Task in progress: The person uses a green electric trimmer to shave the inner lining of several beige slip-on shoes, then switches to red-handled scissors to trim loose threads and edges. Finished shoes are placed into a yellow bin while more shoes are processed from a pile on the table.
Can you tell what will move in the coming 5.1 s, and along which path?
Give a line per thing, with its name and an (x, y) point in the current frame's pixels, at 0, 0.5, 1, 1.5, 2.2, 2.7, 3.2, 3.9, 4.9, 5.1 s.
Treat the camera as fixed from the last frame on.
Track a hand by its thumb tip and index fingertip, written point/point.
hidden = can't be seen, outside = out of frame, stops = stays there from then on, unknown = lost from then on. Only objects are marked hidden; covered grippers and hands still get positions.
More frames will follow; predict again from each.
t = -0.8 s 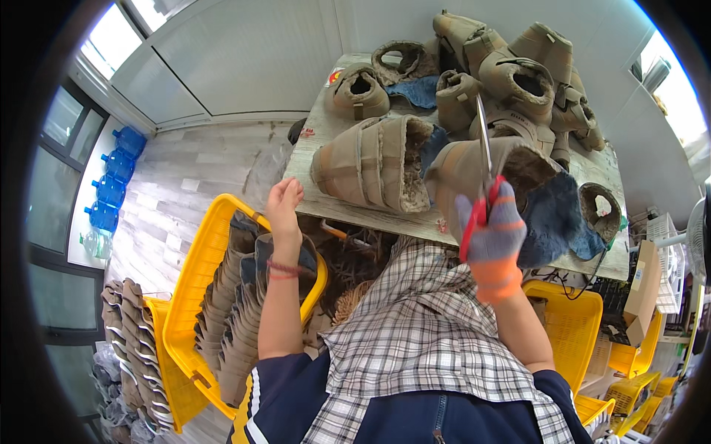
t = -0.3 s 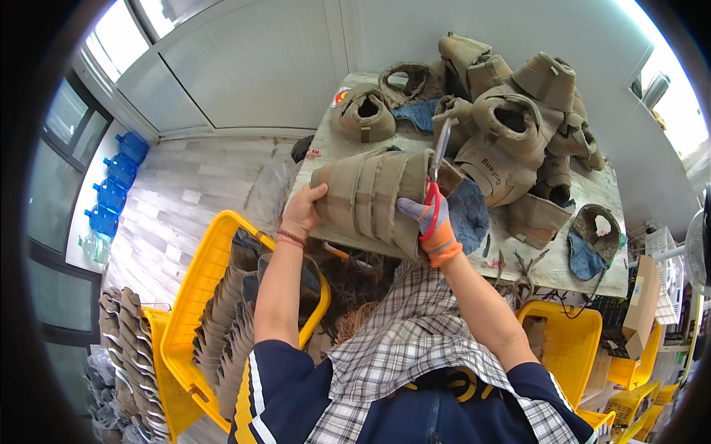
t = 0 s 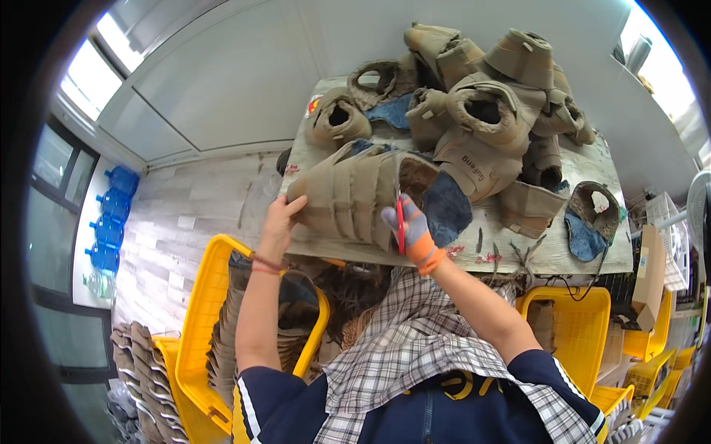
red-handled scissors: (400, 211) (506, 237) (559, 162) (559, 164) (609, 228) (466, 216) (414, 203) (570, 302) (496, 300) (487, 298)
stack of nested beige shoe uppers: (347, 198) (365, 205) (365, 205) (365, 205) (365, 205) (359, 197) (370, 204) (408, 210) stops
beige fur-lined shoe upper: (490, 114) (522, 113) (541, 138) (542, 154) (544, 206) (466, 243) (443, 218) (471, 231) stops
beige fur-lined shoe upper: (531, 208) (531, 208) (531, 208) (531, 208) (531, 208) (531, 208) (531, 208) (535, 205) (487, 297) (489, 296)
left hand: (305, 197)/(306, 190) (468, 93)/(471, 75) (493, 94)/(498, 85) (496, 106)/(500, 96) (453, 143)/(469, 148) (361, 165)/(355, 148) (375, 181)/(368, 160) (515, 212)/(519, 214) (425, 265)/(434, 272) (428, 261)/(439, 273)
right hand: (383, 212)/(387, 200) (490, 246)/(491, 241) (562, 177)/(574, 175) (558, 174)/(575, 186) (583, 234)/(586, 222) (429, 235)/(446, 212) (387, 211)/(389, 199) (562, 304)/(555, 298) (512, 316)/(514, 298) (503, 314)/(504, 294)

